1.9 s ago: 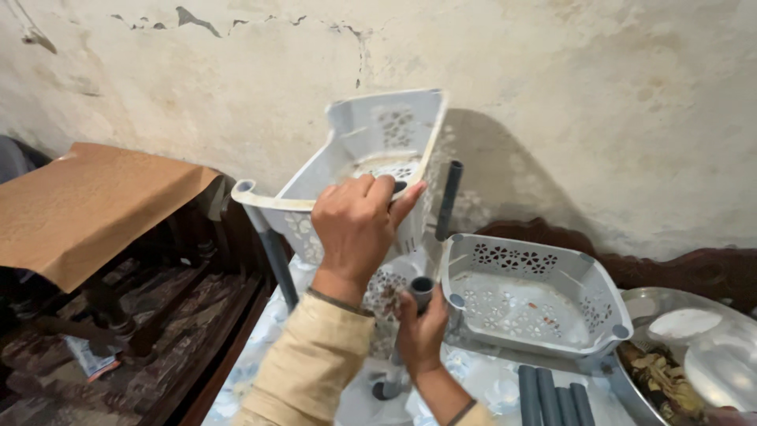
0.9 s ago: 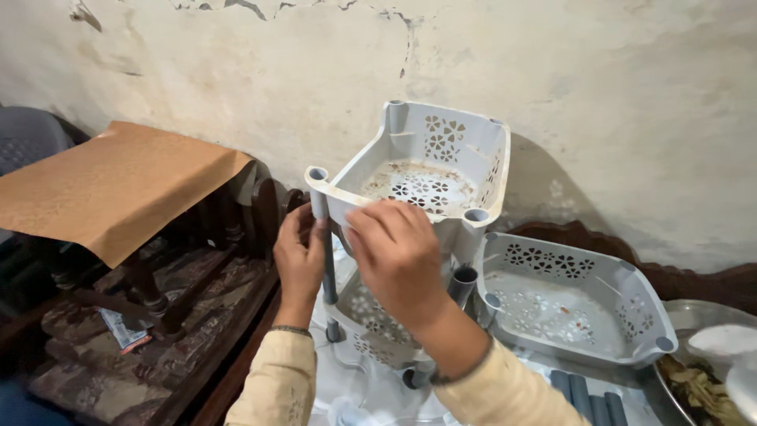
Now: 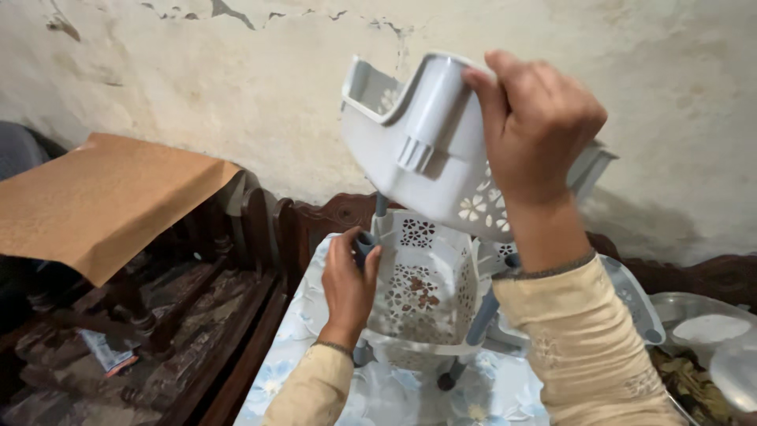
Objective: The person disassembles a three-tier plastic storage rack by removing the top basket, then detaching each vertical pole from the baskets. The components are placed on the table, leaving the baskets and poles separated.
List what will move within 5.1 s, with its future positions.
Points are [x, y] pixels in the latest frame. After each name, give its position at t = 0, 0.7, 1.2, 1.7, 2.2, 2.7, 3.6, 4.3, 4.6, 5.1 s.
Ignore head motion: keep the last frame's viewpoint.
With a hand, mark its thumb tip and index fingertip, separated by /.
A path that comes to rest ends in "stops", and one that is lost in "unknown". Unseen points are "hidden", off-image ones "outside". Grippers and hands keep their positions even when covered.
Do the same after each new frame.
white plastic basket: [455, 154] [672, 209] [751, 311] [637, 307] [725, 303] [377, 146] [277, 204] [371, 248] [400, 242] [400, 242]
white plastic basket with wheels: [422, 290] [422, 290] [422, 290] [422, 290] [422, 290] [422, 290] [413, 310] [464, 353] [449, 328] [374, 319]
gray plastic pole: [483, 317] [483, 317] [483, 317] [483, 317] [483, 317] [483, 317] [648, 361] [704, 375] [649, 345] [504, 271]
gray plastic pole: [363, 248] [388, 278] [388, 278] [388, 278] [388, 278] [388, 278] [522, 404] [525, 411] [527, 414] [529, 420]
gray plastic pole: [381, 205] [381, 205] [381, 205] [381, 205] [381, 205] [391, 201] [410, 195] [350, 354] [319, 358] [257, 332]
gray plastic pole: [479, 189] [479, 189] [479, 189] [479, 189] [479, 189] [484, 195] [494, 206] [434, 260] [405, 262] [324, 231]
left hand: [377, 247]/[354, 227] [572, 260]/[563, 236] [616, 278]/[598, 284] [550, 330]/[541, 295] [569, 317]/[571, 260] [284, 184]/[266, 135] [262, 251]/[258, 243] [392, 276]/[391, 280] [400, 286]/[407, 296] [295, 278]/[301, 282]
right hand: [469, 80]/[496, 68] outside [706, 373]/[732, 354] outside/[676, 394] outside [535, 315]/[559, 280] [540, 390]/[536, 391] [606, 411]/[615, 402] [576, 391]/[583, 375] [469, 320]/[471, 311]

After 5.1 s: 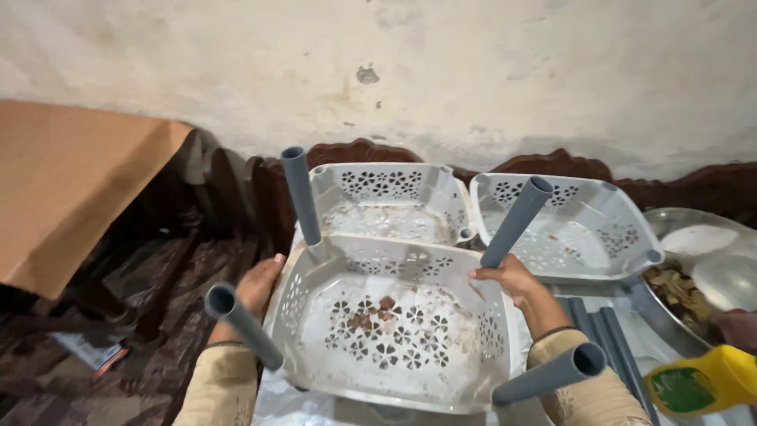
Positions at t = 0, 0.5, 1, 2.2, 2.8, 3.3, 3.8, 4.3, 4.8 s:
white plastic basket with wheels: [390, 322] [391, 318] [376, 306] [380, 299] [379, 298] [379, 296] [380, 294] [380, 295] [381, 300]
gray plastic pole: [516, 222] [507, 217] [514, 206] [512, 209] [510, 207] [513, 208] [513, 206] [510, 206] [514, 200]
gray plastic pole: [549, 374] [550, 351] stops
gray plastic pole: [245, 328] [236, 301] stops
gray plastic pole: [302, 196] [312, 178] stops
left hand: [276, 258]/[284, 259] [323, 225]/[317, 195] [484, 279]/[468, 241] [486, 278]/[471, 230] [483, 279]/[471, 229] [484, 280]/[471, 229] [483, 279]/[473, 227] [486, 281]/[472, 230] [481, 285]/[469, 232]
right hand: [475, 274]/[475, 263] [486, 241]/[492, 229] [473, 220]/[478, 230] [479, 214]/[475, 229] stops

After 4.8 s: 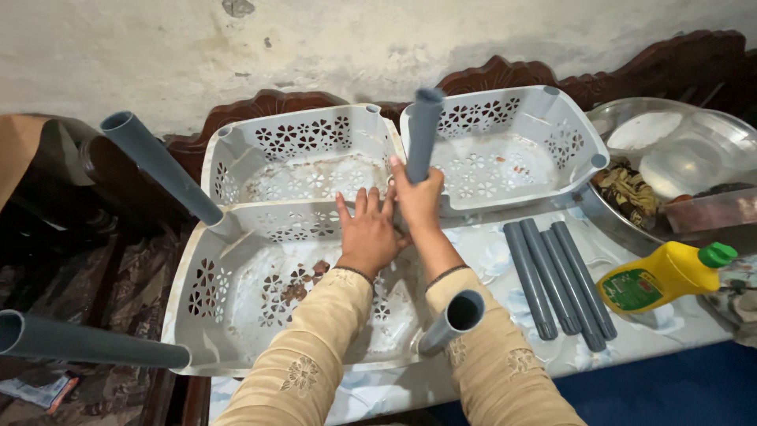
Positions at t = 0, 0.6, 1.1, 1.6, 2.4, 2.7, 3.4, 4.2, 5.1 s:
white plastic basket with wheels: [296, 286] [291, 287] [300, 291] [300, 291] [300, 295] [306, 279] [299, 271] stops
gray plastic pole: [421, 142] [431, 134] [498, 268] [515, 266] [546, 300] stops
gray plastic pole: [451, 323] [451, 323] [451, 323] [451, 323] [452, 316] [463, 256] [448, 247] stops
left hand: [413, 240]/[390, 186] [412, 239]/[389, 183] [414, 232]/[390, 186] [403, 246]/[378, 205] [422, 384]/[436, 313] [443, 320]/[430, 281] [429, 314]/[411, 308] stops
right hand: [392, 159]/[395, 180] [400, 154]/[413, 162] [499, 302]/[515, 273] [507, 295]/[527, 275] [420, 339]/[420, 281] [422, 267]/[429, 248] [411, 257]/[424, 273] stops

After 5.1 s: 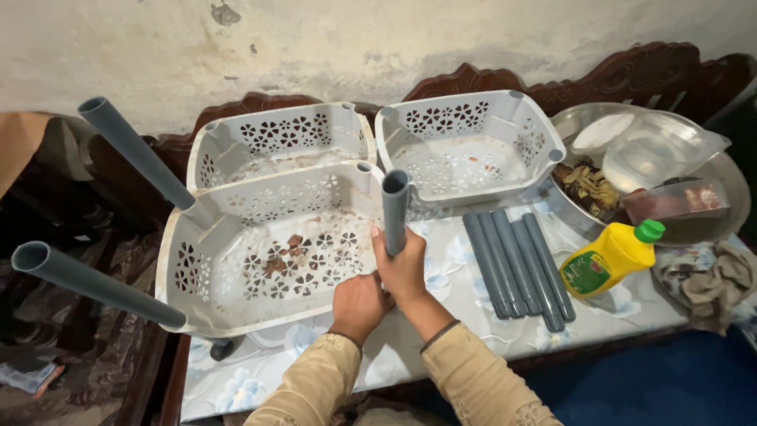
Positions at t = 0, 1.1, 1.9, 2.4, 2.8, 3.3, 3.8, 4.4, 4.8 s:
white plastic basket with wheels: [274, 251] [275, 250] [277, 250] [278, 253] [279, 250] [279, 249] [287, 253] stops
gray plastic pole: [394, 218] [389, 214] [375, 208] [404, 159] [451, 246] [463, 249] [473, 277] stops
gray plastic pole: [98, 285] [98, 285] [98, 285] [98, 285] [98, 285] [98, 285] [98, 285] [98, 285] [126, 291]
left hand: [392, 293]/[379, 287] [397, 291]/[383, 285] [394, 292]/[380, 289] [404, 288]/[378, 290] [405, 288]/[378, 289] [404, 289]/[381, 285] [286, 235]/[309, 224] [150, 332]/[43, 329] [188, 331]/[134, 297]
right hand: [373, 231]/[382, 244] [370, 231]/[379, 244] [366, 230]/[377, 239] [391, 206]/[407, 203] [457, 278]/[472, 260] [459, 272]/[481, 259] [318, 269]/[316, 220] [177, 251]/[183, 225] [115, 339]/[130, 323]

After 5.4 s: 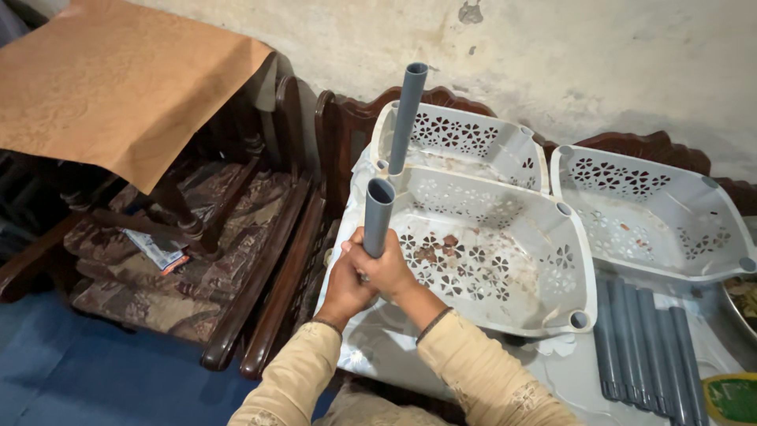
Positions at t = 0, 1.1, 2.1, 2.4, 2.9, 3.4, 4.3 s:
white plastic basket with wheels: [475, 251] [490, 251] [493, 245] [493, 245] [493, 245] [493, 245] [491, 261]
gray plastic pole: [376, 221] [408, 153] [620, 299] [621, 308] [606, 326] stops
left hand: [382, 278]/[375, 253] [388, 218]/[383, 201] [649, 291]/[622, 257] [635, 286]/[608, 252] [586, 262]/[561, 233] [458, 186]/[453, 164] [400, 167]/[399, 165]
right hand: [344, 244]/[354, 250] [392, 199]/[407, 181] [607, 328]/[630, 310] [611, 339]/[627, 320] [696, 243]/[707, 225] [465, 206]/[473, 181] [398, 145]/[411, 137]

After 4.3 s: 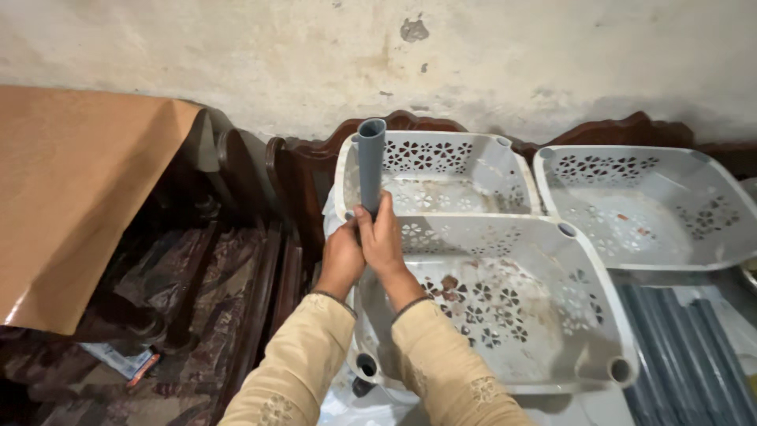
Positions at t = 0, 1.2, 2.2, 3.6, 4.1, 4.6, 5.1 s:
white plastic basket with wheels: [491, 302] [488, 313] [473, 304] stops
gray plastic pole: [635, 359] [635, 359] [635, 359] [648, 340] [657, 360] stops
gray plastic pole: [370, 169] [365, 165] [498, 203] [703, 378] [708, 370] [704, 369] [668, 373]
left hand: [366, 225]/[365, 220] [361, 224]/[359, 225] [398, 245]/[371, 209] [695, 415]/[689, 374] [719, 423]/[711, 369] [698, 409]/[686, 357] [672, 375]/[633, 332]
right hand: [357, 207]/[371, 192] [354, 202]/[369, 188] [503, 264]/[529, 211] [676, 395]/[703, 369] outside outside outside

